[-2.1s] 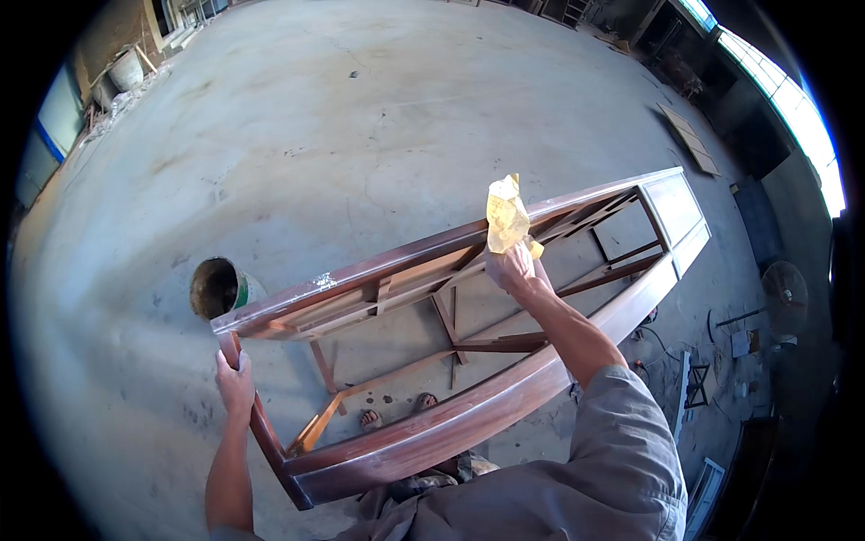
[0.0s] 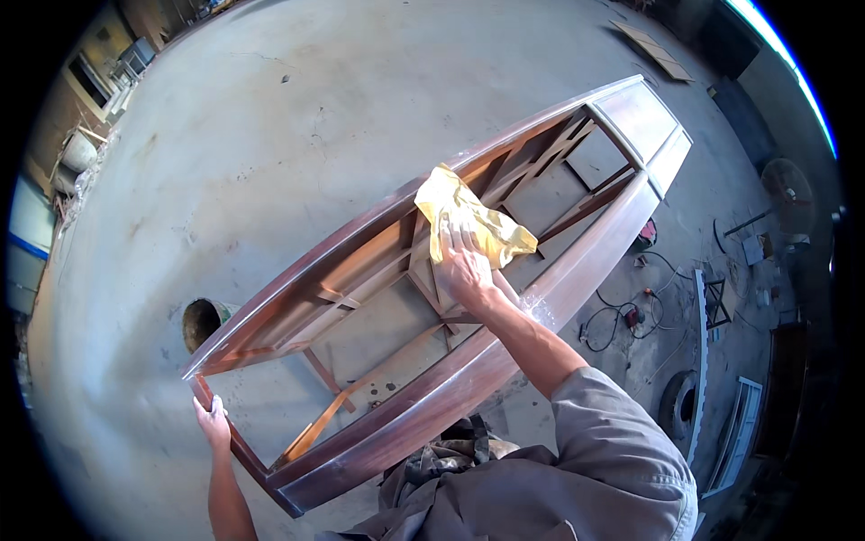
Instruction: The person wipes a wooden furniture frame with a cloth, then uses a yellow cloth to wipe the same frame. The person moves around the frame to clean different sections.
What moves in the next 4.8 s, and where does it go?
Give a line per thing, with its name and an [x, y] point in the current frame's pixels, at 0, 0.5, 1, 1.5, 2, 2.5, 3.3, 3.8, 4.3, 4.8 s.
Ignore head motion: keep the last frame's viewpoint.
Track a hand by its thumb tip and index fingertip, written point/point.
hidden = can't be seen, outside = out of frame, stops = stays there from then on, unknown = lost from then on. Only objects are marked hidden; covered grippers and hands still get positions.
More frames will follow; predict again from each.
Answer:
crumpled yellow cloth: [468, 220] [541, 313] [553, 338] [593, 300] [607, 274] [631, 233] [621, 247] [622, 252] [644, 242] [584, 309]
left hand: [215, 397]/[200, 389] [226, 408]/[211, 401] [224, 409]/[208, 402] [240, 413]/[211, 403] [527, 311]/[508, 327] [534, 300]/[524, 323] [529, 303]/[521, 324] [526, 305]/[517, 328] [522, 319]/[515, 337] [517, 321]/[507, 340]
right hand: [446, 261]/[447, 229] [505, 341]/[509, 304] [532, 362]/[536, 339] [552, 335]/[551, 314] [598, 292]/[593, 269] [629, 246]/[627, 223] [630, 262]/[623, 241] [633, 273]/[625, 256] [627, 284]/[621, 264] [580, 356]/[572, 327]

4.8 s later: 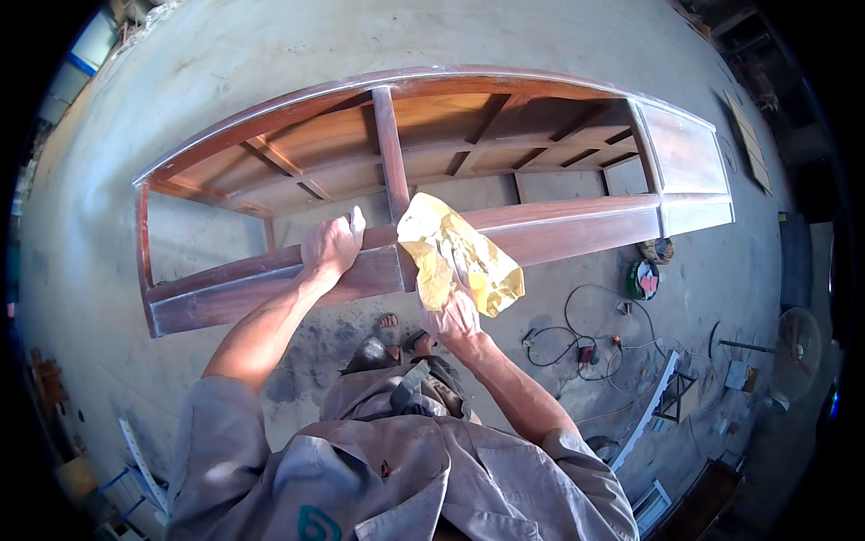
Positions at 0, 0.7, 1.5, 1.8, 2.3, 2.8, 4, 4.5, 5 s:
crumpled yellow cloth: [457, 257] [545, 247] [655, 232] [690, 221] [691, 194] [691, 205] [623, 73] [516, 58] [603, 60]
left hand: [358, 216]/[347, 236] [371, 213]/[359, 229] [411, 205]/[390, 227] [414, 203]/[396, 225] [402, 201]/[390, 217] [404, 197]/[396, 215] [377, 188]/[372, 203] [365, 185]/[360, 194] [367, 184]/[362, 196]
right hand: [424, 308]/[428, 267] [476, 281]/[482, 247] [629, 232]/[640, 216] [670, 224]/[684, 210] [671, 187]/[678, 172] [679, 207]/[684, 191] [597, 91]/[592, 79] [485, 86]/[478, 67] [576, 69]/[578, 54]

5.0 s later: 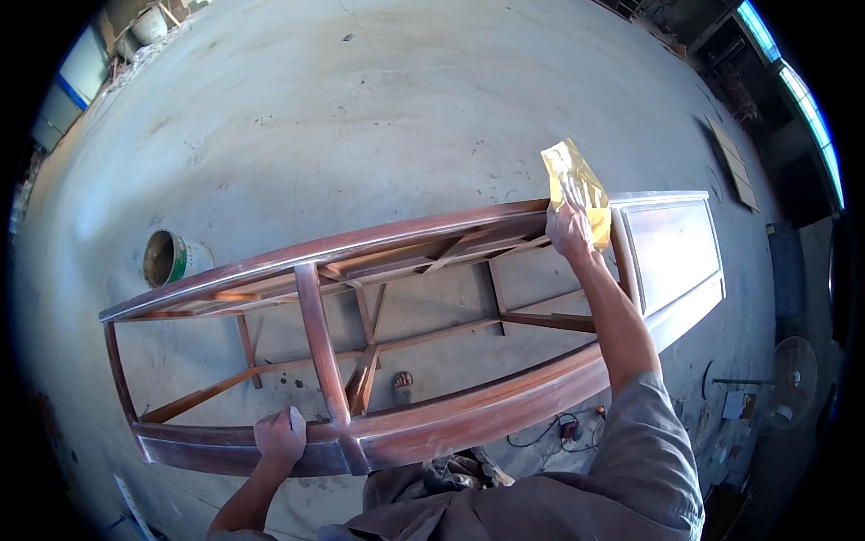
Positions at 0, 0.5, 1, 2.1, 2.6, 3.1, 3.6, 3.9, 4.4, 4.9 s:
crumpled yellow cloth: [577, 189] [650, 314] [677, 334] [714, 306] [708, 300] [696, 310] [720, 278] [721, 273] [725, 274] [709, 274]
left hand: [292, 417]/[291, 425] [329, 405]/[326, 402] [626, 336]/[616, 332] [645, 328]/[625, 344] [651, 325]/[633, 338] [645, 317]/[629, 333] [638, 312]/[625, 329] [627, 311]/[616, 326] [614, 309]/[615, 312] [617, 311]/[612, 316]
right hand: [538, 210]/[542, 183] [649, 341]/[657, 318] [666, 366]/[674, 345] [696, 323]/[698, 306] [693, 314]/[690, 301] [691, 316]/[692, 302] [710, 281]/[719, 272] [714, 272]/[721, 264] [715, 275]/[714, 273] [702, 277]/[703, 271]

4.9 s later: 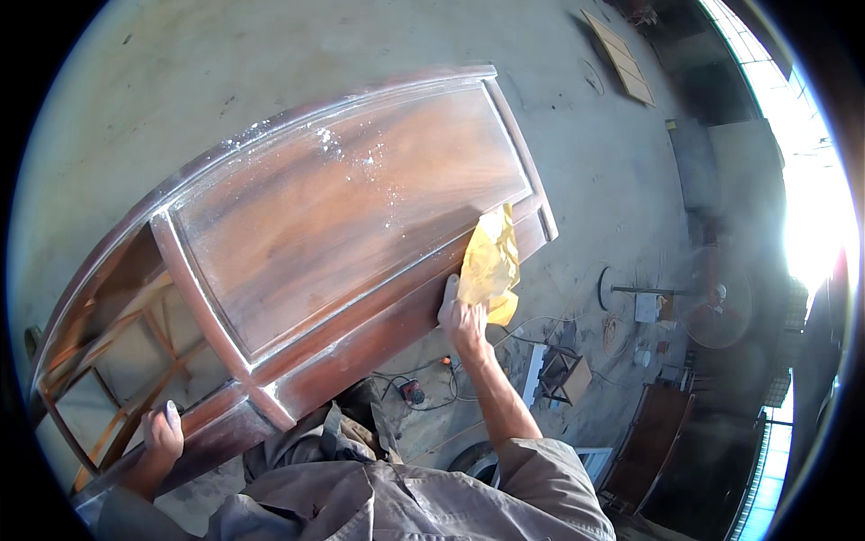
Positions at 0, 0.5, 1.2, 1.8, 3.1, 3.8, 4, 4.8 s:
crumpled yellow cloth: [491, 262] [503, 230] [572, 145] [578, 177] [309, 115] [488, 74] [529, 72] [527, 105]
left hand: [170, 406]/[172, 410] [167, 400]/[166, 395] [280, 272]/[263, 235] [260, 274]/[241, 238] [200, 293]/[188, 300] [197, 291]/[179, 296] [210, 263]/[193, 272] [234, 260]/[216, 271]
right hand: [466, 273]/[477, 256] [486, 252]/[496, 218] [548, 167]/[549, 159] [545, 178]/[556, 151] [274, 182]/[267, 168] [457, 85]/[457, 71] [490, 74]/[489, 73] [486, 123]/[485, 100]

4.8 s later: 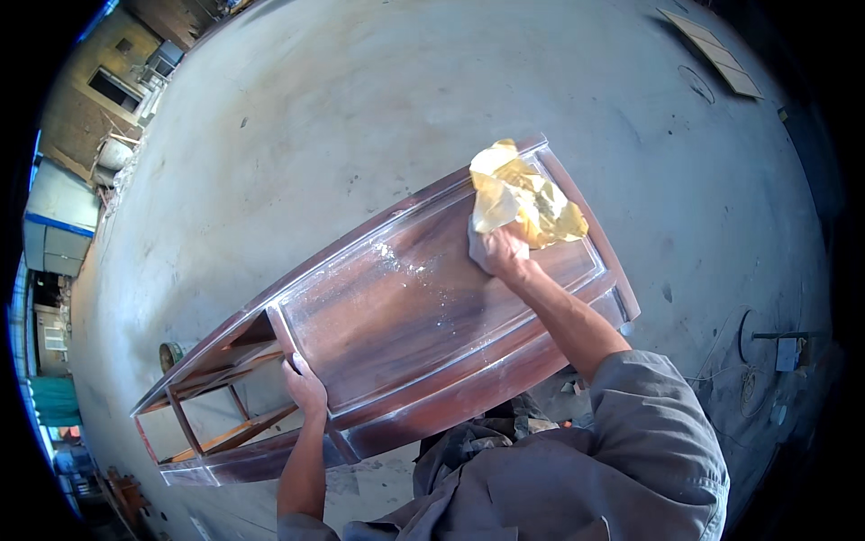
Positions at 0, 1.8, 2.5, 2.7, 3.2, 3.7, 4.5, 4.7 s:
crumpled yellow cloth: [520, 199] [575, 320] [456, 364] [411, 368] [448, 401] [406, 414] [439, 364] [307, 399]
left hand: [295, 358]/[291, 360] [297, 367]/[289, 365] [290, 372]/[282, 370] [326, 403]/[291, 383] [512, 415]/[465, 395] [446, 414]/[423, 407] [455, 375]/[431, 368] [354, 391]/[337, 388]
right hand: [476, 234]/[476, 209] [465, 388]/[464, 362] [428, 411]/[420, 379] [405, 425]/[386, 393] [572, 224]/[574, 188] [566, 183]/[566, 173] [543, 184]/[543, 177] [533, 183]/[535, 176]

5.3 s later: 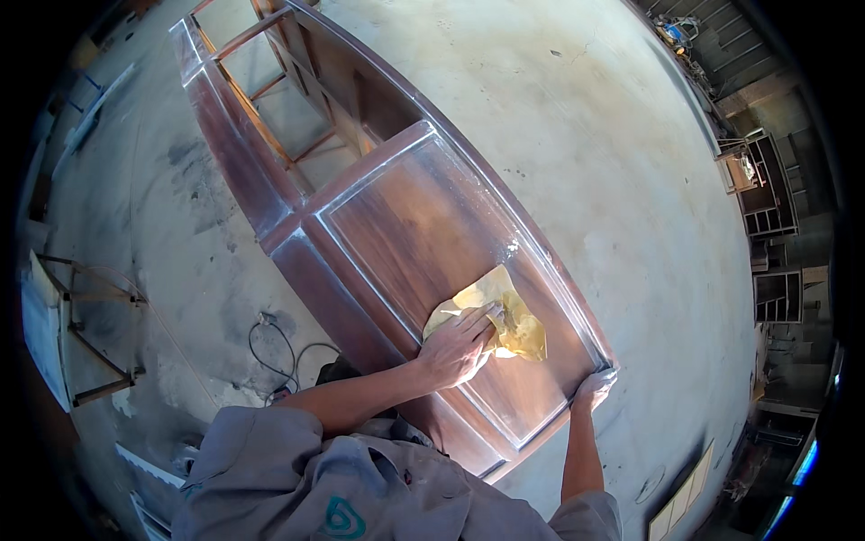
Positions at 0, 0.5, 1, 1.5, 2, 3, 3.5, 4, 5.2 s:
crumpled yellow cloth: [489, 316] [458, 181] [414, 128] [492, 249] [460, 263] [530, 189] [648, 344] [623, 373] [615, 335]
left hand: [488, 343]/[497, 315] [461, 213]/[465, 187] [445, 158]/[435, 137] [488, 264]/[496, 237] [457, 296]/[466, 270] [518, 207]/[524, 195] [631, 363]/[641, 356] [594, 398]/[603, 393] [387, 215]/[388, 181]
right hand: [613, 369]/[608, 366] [614, 359]/[609, 355] [610, 344]/[608, 342] [609, 353]/[604, 350] [607, 358]/[603, 351] [623, 354]/[615, 353] [616, 405]/[616, 397] [575, 491]/[577, 480] [599, 327]/[622, 306]

